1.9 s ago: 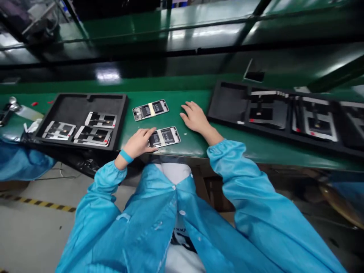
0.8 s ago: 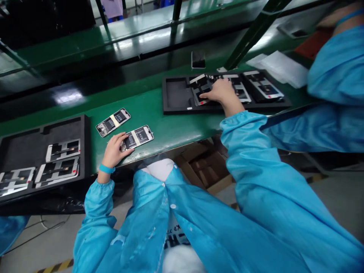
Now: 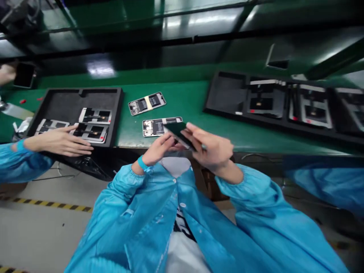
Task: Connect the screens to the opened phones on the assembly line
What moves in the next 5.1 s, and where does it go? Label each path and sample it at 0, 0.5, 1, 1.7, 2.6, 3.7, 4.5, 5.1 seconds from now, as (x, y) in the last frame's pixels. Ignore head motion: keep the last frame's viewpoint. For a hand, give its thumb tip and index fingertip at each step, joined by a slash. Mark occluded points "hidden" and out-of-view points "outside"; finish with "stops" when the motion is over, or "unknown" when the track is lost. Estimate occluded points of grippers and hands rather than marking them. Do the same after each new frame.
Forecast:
black phone screen with flex cable: (182, 136) (190, 127) (189, 127) (188, 127) (193, 127) stops
left hand: (174, 138)/(180, 137) (163, 125)/(159, 124) (155, 123)/(160, 122) (153, 121)/(152, 118) (152, 139)/(153, 126) (150, 136)/(153, 126) stops
right hand: (193, 131)/(193, 128) (193, 134)/(191, 134) (170, 138)/(164, 119) (158, 126)/(154, 124) (158, 127)/(156, 126) stops

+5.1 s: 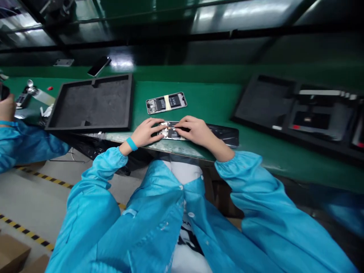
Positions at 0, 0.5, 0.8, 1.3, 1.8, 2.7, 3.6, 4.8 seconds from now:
black phone screen with flex cable: (216, 135) (216, 135) (216, 135) (209, 129) (212, 134) stops
left hand: (163, 136)/(168, 126) (164, 136)/(168, 126) (164, 136)/(169, 128) (166, 141)/(170, 120) (172, 140)/(183, 115) (171, 140)/(179, 118) (165, 141)/(169, 129) (166, 140)/(169, 124)
right hand: (176, 129)/(173, 128) (177, 129)/(173, 128) (177, 129)/(174, 129) (193, 135)/(192, 116) (212, 146)/(210, 123) (213, 152)/(218, 128) (214, 148)/(226, 123) (214, 148)/(228, 122)

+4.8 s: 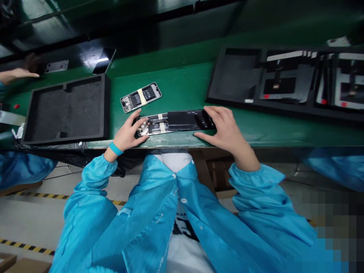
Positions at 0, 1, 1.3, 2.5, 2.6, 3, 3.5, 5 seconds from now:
left hand: (148, 136)/(148, 120) (152, 134)/(157, 118) (154, 134)/(158, 116) (153, 134)/(158, 117) (153, 134)/(158, 117) (152, 135)/(152, 118) (147, 135)/(149, 125) (145, 136)/(148, 123)
right hand: (194, 134)/(202, 106) (196, 135)/(216, 97) (197, 135)/(219, 96) (197, 133)/(214, 97) (197, 133)/(214, 97) (197, 133)/(206, 102) (195, 133)/(201, 106) (194, 131)/(198, 108)

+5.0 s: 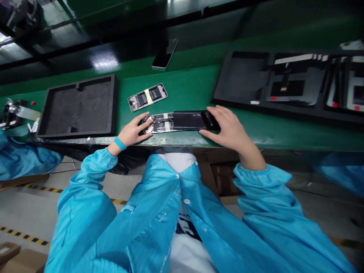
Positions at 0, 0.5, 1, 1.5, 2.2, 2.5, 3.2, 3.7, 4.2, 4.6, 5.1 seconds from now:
black phone screen with flex cable: (196, 121) (194, 121) (183, 110) (187, 111) (186, 121) (190, 122) stops
opened phone with taped battery: (166, 123) (166, 123) (166, 125) (165, 131) (165, 131) (165, 131) (165, 131) (162, 132) stops
left hand: (150, 135)/(153, 122) (151, 135)/(154, 123) (155, 134)/(155, 118) (153, 127)/(155, 127) (153, 127)/(152, 129) (148, 127)/(149, 127) (151, 131)/(150, 128) (152, 142)/(149, 127) (151, 143)/(149, 129) (150, 142)/(153, 133) (148, 141)/(150, 131)
right hand: (199, 131)/(204, 109) (194, 132)/(194, 108) (180, 126)/(176, 96) (182, 126)/(179, 100) (170, 132)/(164, 117) (152, 132)/(150, 130) (153, 130)/(153, 129) (157, 132)/(154, 131) (154, 134)/(152, 133) (155, 133)/(153, 133) (155, 136)/(150, 135)

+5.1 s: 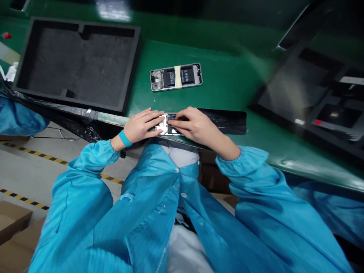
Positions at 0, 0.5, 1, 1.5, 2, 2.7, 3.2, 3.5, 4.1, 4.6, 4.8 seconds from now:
black phone screen with flex cable: (220, 121) (220, 121) (220, 121) (220, 121) (217, 123) (221, 122) (222, 123) (218, 124) (215, 125) stops
left hand: (161, 131)/(166, 119) (163, 131)/(165, 119) (163, 131)/(165, 119) (175, 137)/(183, 113) (172, 134)/(184, 110) (173, 133)/(182, 114) (172, 133)/(181, 112) (177, 137)/(184, 110) (195, 135)/(203, 107) (191, 133)/(201, 106) (190, 135)/(201, 105)
right hand: (173, 127)/(166, 124) (176, 125)/(167, 123) (175, 127)/(166, 124) (218, 129)/(227, 94) (221, 138)/(228, 102) (222, 137)/(260, 89) (222, 138)/(263, 87) (220, 139)/(253, 91) (242, 145)/(239, 129) (230, 145)/(259, 108) (227, 145)/(257, 109)

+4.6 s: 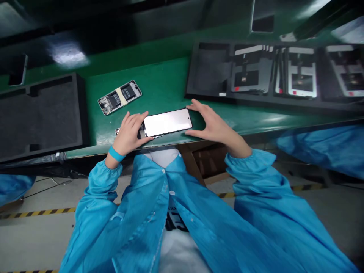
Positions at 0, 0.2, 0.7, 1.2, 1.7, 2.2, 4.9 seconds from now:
opened phone with taped battery: (139, 133) (139, 133) (143, 131) (145, 132) (142, 132) (142, 131) (148, 139)
black phone screen with flex cable: (250, 70) (250, 70) (250, 70) (250, 70) (250, 70) (250, 70) (254, 55)
left hand: (153, 138)/(148, 113) (153, 139)/(148, 113) (139, 145)/(134, 123) (137, 143)/(139, 125) (135, 143)/(133, 123) (131, 134)/(130, 133) unknown
right hand: (185, 134)/(189, 99) (184, 135)/(189, 99) (184, 135)/(189, 100) (184, 135)/(188, 100) (181, 135)/(179, 101) (170, 134)/(163, 109) (248, 62)/(258, 53)

